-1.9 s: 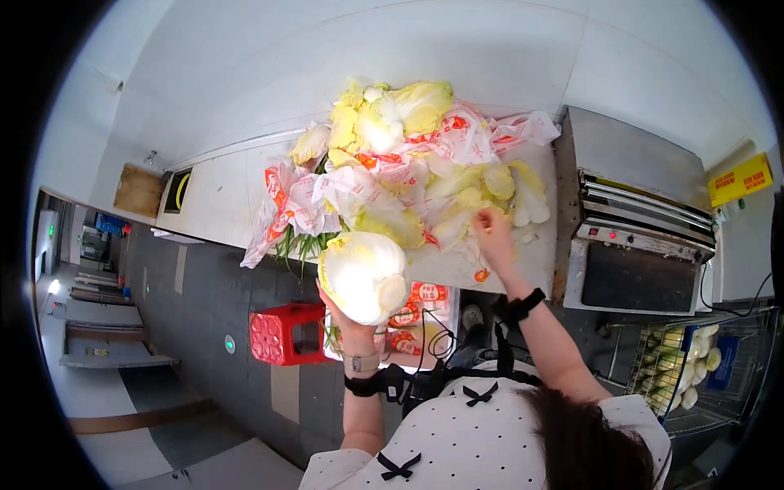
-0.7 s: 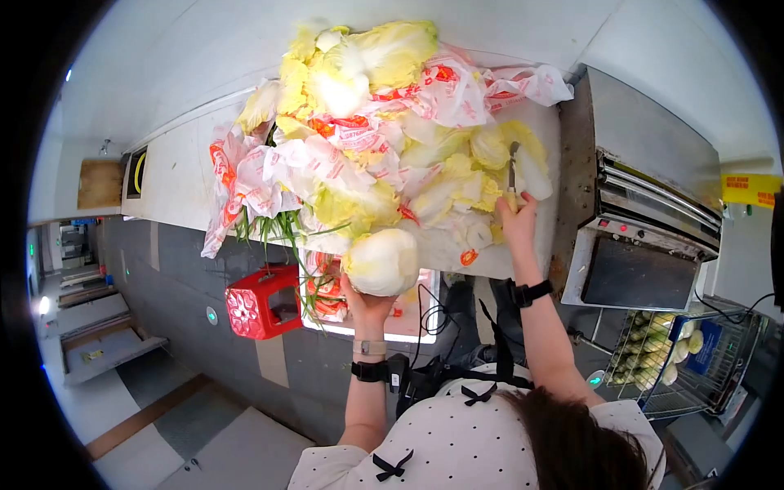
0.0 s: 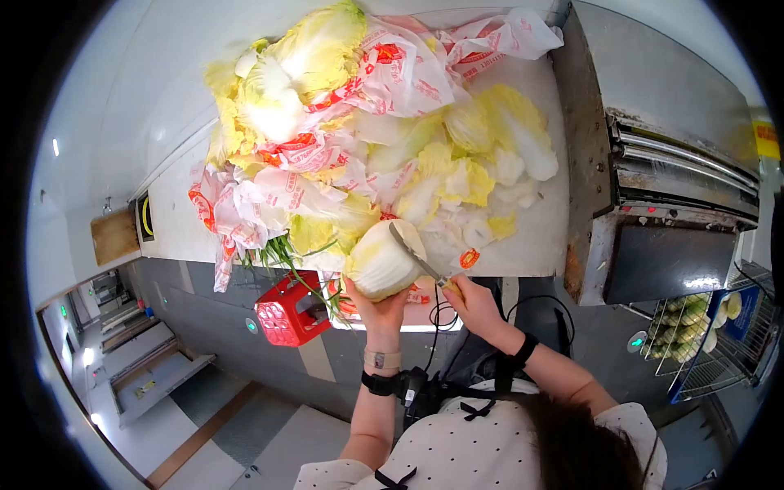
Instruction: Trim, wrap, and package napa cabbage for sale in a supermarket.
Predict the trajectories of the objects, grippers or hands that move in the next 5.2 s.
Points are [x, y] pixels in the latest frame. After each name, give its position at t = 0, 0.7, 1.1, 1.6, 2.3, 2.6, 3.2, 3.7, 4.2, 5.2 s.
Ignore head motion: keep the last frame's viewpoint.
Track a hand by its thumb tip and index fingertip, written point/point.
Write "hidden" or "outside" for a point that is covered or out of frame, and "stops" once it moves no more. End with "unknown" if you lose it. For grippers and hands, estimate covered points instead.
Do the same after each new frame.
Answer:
curved knife with wooden handle: [423, 262] [421, 262] [417, 258] [424, 264] [418, 262] [414, 254] [422, 247] [472, 226] [407, 255] [413, 252]
right hand: [446, 292]/[452, 282] [446, 292]/[453, 287] [438, 286]/[450, 286] [442, 292]/[453, 290] [438, 290]/[446, 289] [431, 282]/[441, 282] [437, 272]/[445, 279] [484, 251]/[473, 271] [433, 280]/[443, 283] [437, 282]/[448, 285]

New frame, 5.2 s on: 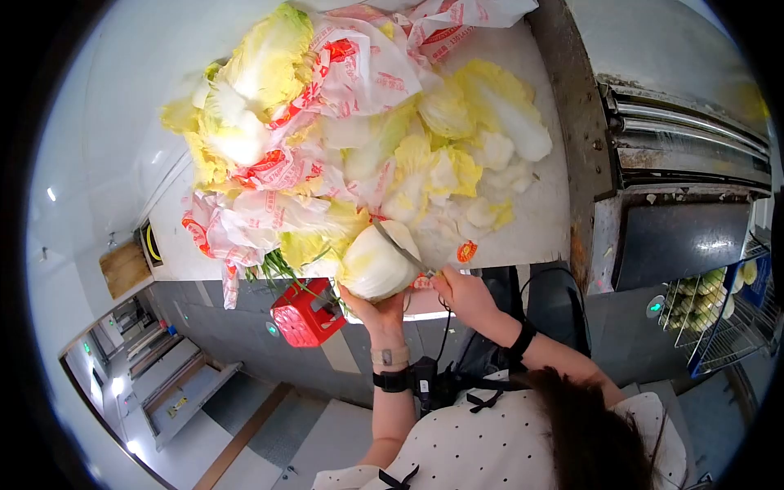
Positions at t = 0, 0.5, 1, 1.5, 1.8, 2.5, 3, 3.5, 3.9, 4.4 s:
napa cabbage head: [379, 261] [379, 261] [379, 263] [382, 263] [380, 262] [380, 260] [379, 257] [364, 263] [313, 307] [251, 399]
curved knife with wooden handle: [405, 254] [411, 252] [411, 248] [416, 251] [411, 246] [413, 246] [434, 255] [468, 221] [390, 287] outside
left hand: [340, 280]/[361, 256] [338, 279]/[358, 252] [338, 278]/[360, 253] [341, 279]/[361, 253] [339, 278]/[360, 253] [341, 279]/[360, 254] [338, 275]/[359, 251] [328, 285]/[348, 260] [278, 336]/[296, 294] [239, 417]/[237, 381]
right hand: [433, 282]/[446, 283] [433, 275]/[447, 280] [432, 273]/[443, 274] [438, 279]/[450, 279] [433, 272]/[446, 274] [430, 268]/[443, 271] [458, 277]/[456, 294] [474, 249]/[465, 252] [428, 336]/[425, 308] outside

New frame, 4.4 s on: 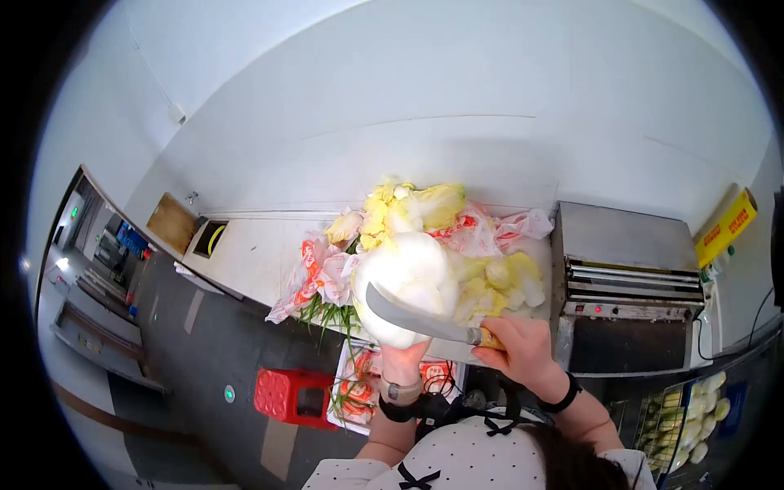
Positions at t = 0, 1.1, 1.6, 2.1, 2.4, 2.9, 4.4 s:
napa cabbage head: [404, 285] [382, 309] [386, 306] [417, 301] [427, 323] [440, 337] [436, 320]
curved knife with wooden handle: [435, 326] [555, 285] [509, 293] [479, 260] [463, 291] [466, 310] [449, 312]
left hand: [378, 294]/[405, 275] [356, 313]/[378, 287] [347, 314]/[374, 290] [369, 305]/[410, 283] [396, 327]/[420, 319] [419, 341]/[440, 339] [439, 338]/[420, 304]
right hand: [470, 352]/[485, 325] [560, 309]/[571, 306] [509, 329]/[513, 318] [442, 350]/[471, 272] [443, 346]/[464, 303] [451, 341]/[467, 325] [461, 341]/[470, 339]

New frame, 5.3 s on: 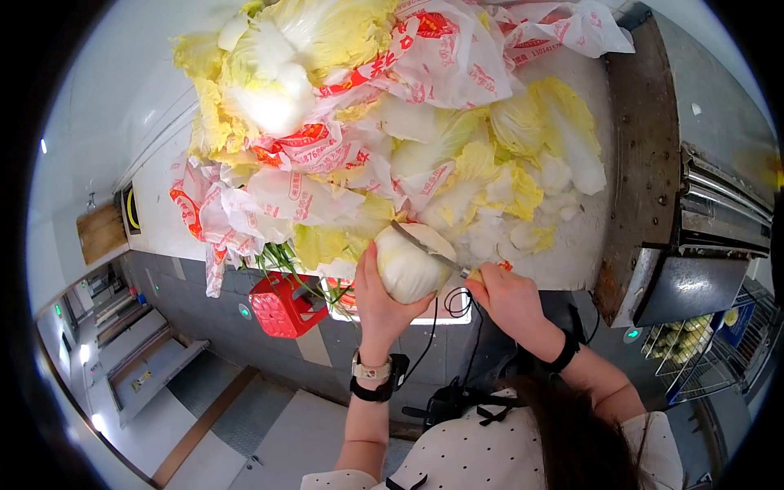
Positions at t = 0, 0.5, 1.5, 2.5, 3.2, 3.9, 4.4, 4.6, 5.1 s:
napa cabbage head: [413, 261] [411, 261] [396, 318] hidden hidden hidden hidden hidden hidden
curved knife with wooden handle: [436, 255] [459, 248] [557, 165] stops
sheet of clear cling film: hidden hidden hidden [769, 248] [769, 248] [751, 233] [741, 223] [745, 226] [767, 273]
left hand: [427, 291]/[372, 244] [425, 290]/[369, 245] [350, 375]/[373, 309] unknown
right hand: [469, 286]/[488, 281] [486, 277]/[501, 279] [543, 363]/[553, 319] [746, 345]/[746, 325] [748, 321]/[748, 309] [774, 237]/[771, 240] stops

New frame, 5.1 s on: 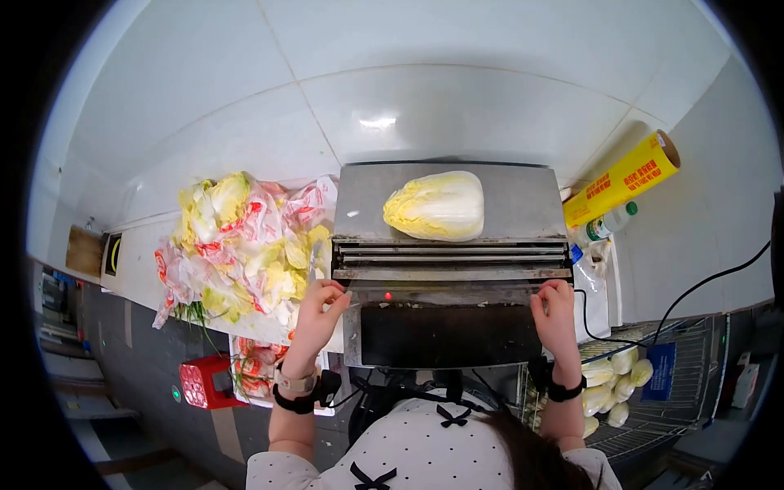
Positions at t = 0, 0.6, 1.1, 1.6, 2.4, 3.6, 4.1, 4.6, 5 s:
napa cabbage head: [435, 206] [435, 206] [435, 206] [433, 203] [440, 213] [436, 333] [422, 387] [436, 417] [433, 411]
sheet of clear cling film: [441, 282] [440, 316] [440, 199] [433, 201] [441, 216] [437, 329] [422, 387] [434, 413] [428, 410]
left hand: [349, 299]/[344, 302] [341, 346]/[337, 355] [307, 154]/[333, 167] [410, 187]/[417, 177] [421, 224]/[423, 175] [425, 311]/[429, 321] [420, 368]/[418, 378] [432, 422]/[432, 402] [439, 384]/[426, 364]
right hand: [535, 299]/[540, 300] [535, 331]/[536, 345] [566, 170]/[562, 174] [468, 162]/[456, 158] [470, 223]/[459, 174] [480, 308]/[456, 320] [467, 378]/[438, 389] [454, 370]/[431, 397] [443, 397]/[429, 379]

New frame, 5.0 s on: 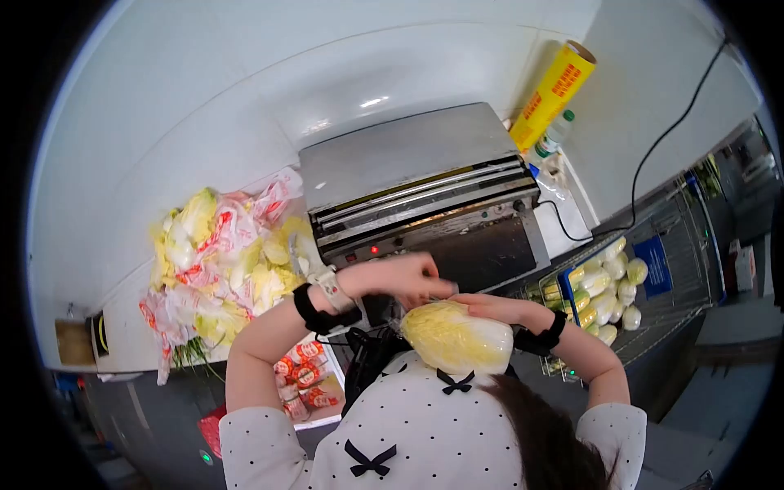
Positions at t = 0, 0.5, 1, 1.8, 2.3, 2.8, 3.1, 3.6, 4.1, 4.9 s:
napa cabbage head: [457, 338] [470, 324] [471, 317] [472, 316] [472, 316] [470, 318] [468, 316] [464, 313] [459, 313] [458, 320]
sheet of clear cling film: [452, 334] [461, 308] [462, 302] [464, 298] [462, 307] [461, 311] [461, 310] [445, 292] [451, 291] [457, 316]
left hand: [452, 290]/[432, 287] [420, 280]/[423, 261] [430, 280]/[425, 280] [415, 280]/[410, 276] [413, 286]/[406, 284] [425, 296]/[415, 308] [431, 301]/[429, 303] [423, 242]/[410, 252] [447, 223]/[436, 228] [453, 284]/[452, 280]
right hand: [461, 312]/[441, 307] [475, 296]/[456, 287] [485, 288]/[458, 279] unknown

